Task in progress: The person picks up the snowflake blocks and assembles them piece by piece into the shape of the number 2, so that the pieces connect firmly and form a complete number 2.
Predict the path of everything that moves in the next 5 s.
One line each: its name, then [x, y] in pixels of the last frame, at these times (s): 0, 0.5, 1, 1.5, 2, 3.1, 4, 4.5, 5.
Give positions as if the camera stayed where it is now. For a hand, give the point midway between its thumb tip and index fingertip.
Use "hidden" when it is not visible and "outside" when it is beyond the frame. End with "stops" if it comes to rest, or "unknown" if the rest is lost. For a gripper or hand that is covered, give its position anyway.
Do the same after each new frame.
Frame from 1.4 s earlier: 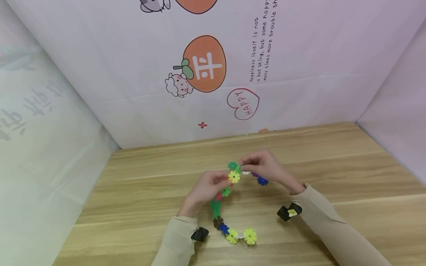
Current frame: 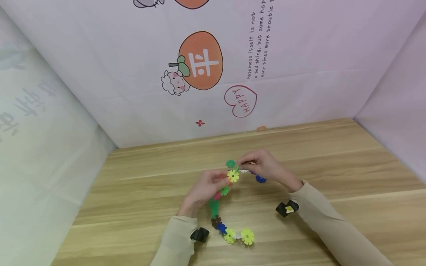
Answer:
dark green snowflake block: [230, 164] [230, 164] [230, 164] [230, 164] [230, 164] [230, 163] [232, 160] [237, 160] [239, 157]
right hand: [243, 167] [240, 168] [241, 159] [240, 163] [233, 160] [235, 165] [239, 159] [244, 160] [245, 156]

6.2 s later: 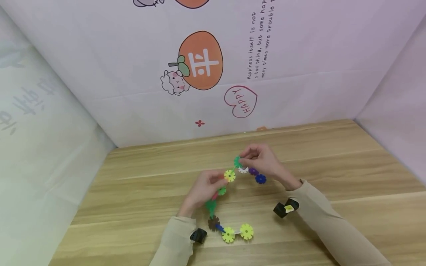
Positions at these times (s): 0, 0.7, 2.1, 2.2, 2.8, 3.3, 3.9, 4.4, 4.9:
multicolored snowflake block chain: [212, 204] [209, 203] [215, 191] [214, 190] [210, 174] [212, 162] [222, 160] [226, 150] [233, 137]
light green snowflake block: [234, 168] [237, 170] hidden hidden hidden [246, 188] [249, 193] [246, 187] [244, 180]
dark green snowflake block: [238, 162] [242, 164] [253, 166] [254, 166] [260, 179] [252, 192] [252, 197] [248, 193] [245, 185]
left hand: [234, 178] [233, 176] [223, 201] [221, 200] [214, 181] [212, 165] [221, 161] [218, 157] [244, 175]
right hand: [244, 160] [243, 158] [245, 174] [246, 174] [248, 175] [246, 180] [237, 178] [238, 169] [242, 160]

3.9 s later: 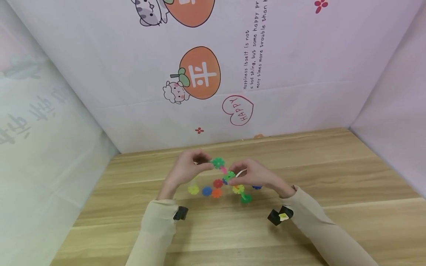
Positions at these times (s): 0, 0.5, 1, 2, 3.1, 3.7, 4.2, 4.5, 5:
multicolored snowflake block chain: [218, 163] [222, 154] [229, 142] [234, 137] [221, 130] stops
light green snowflake block: [243, 195] [240, 189] [239, 182] hidden hidden hidden hidden hidden hidden
dark green snowflake block: [246, 199] [242, 195] [239, 188] [235, 182] [223, 179] stops
purple snowflake block: [250, 176] [250, 176] [250, 176] [250, 176] [250, 176] [248, 174] [250, 174] [251, 173] [238, 168]
left hand: [217, 164] [214, 160] [240, 178] [241, 171] [227, 162] stops
right hand: [232, 181] [234, 172] [237, 163] [237, 158] [250, 168] [253, 174] [253, 174] [254, 175] [243, 167]

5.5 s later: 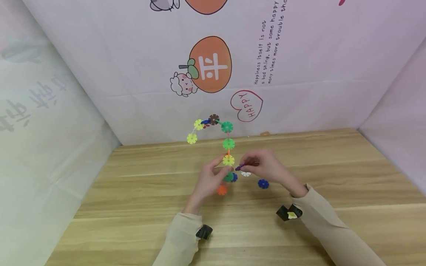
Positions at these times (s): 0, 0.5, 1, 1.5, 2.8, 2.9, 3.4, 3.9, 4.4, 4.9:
multicolored snowflake block chain: [227, 127] [227, 127] [230, 128] [229, 126] [224, 119] [223, 119] [228, 118] stops
dark green snowflake block: [228, 177] [229, 178] [229, 178] [229, 176] [222, 167] stops
purple snowflake block: [240, 167] [238, 170] [235, 172] [232, 169] [231, 163] stops
dark blue snowflake block: [264, 184] [264, 184] [264, 184] [264, 184] [264, 184] [264, 184] [264, 183] [264, 182] [257, 175] [247, 161]
right hand: [245, 168] [243, 171] [240, 174] [237, 171] [249, 163] [253, 168] [264, 185] [265, 184] [263, 174] [251, 161]

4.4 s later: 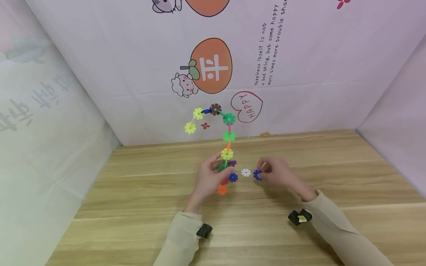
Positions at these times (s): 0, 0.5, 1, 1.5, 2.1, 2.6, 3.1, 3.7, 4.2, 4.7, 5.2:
dark blue snowflake block: [258, 174] [248, 161] [241, 159] [240, 162] [239, 161] [234, 157] stops
white snowflake block: [246, 172] [246, 172] [246, 172] [246, 172] [246, 172] [246, 172] [246, 172] [244, 172] [245, 172] [246, 172] [248, 158]
right hand: [263, 173] [252, 160] [247, 159] [245, 161] [243, 160] [247, 149] [247, 164] [246, 170] [247, 172] [250, 170] [253, 155]

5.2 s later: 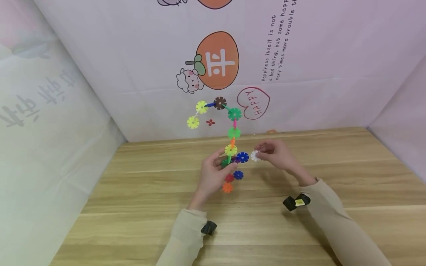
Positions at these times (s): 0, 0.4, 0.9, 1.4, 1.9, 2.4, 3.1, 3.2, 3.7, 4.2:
multicolored snowflake block chain: [234, 114] [232, 113] [231, 115] [235, 116] [235, 115] [227, 111] [219, 109] stops
light green snowflake block: [229, 159] [228, 159] [230, 159] [229, 161] [229, 159] [225, 157] [221, 155] stops
purple snowflake block: [235, 160] [235, 159] [236, 160] [235, 161] [233, 159] [231, 157] [227, 155] stops
dark blue snowflake block: [243, 157] [242, 156] [242, 157] [242, 159] [242, 158] [238, 153] [234, 152] stops
white snowflake block: [256, 156] [256, 151] [253, 152] [251, 155] [250, 155] [247, 149] [243, 147] stops
left hand: [239, 156] [238, 156] [240, 157] [240, 158] [239, 156] [235, 153] [231, 151] stops
right hand: [260, 153] [260, 149] [258, 153] [257, 155] [254, 155] [256, 146] [237, 170] [234, 175] [230, 188] [233, 188]

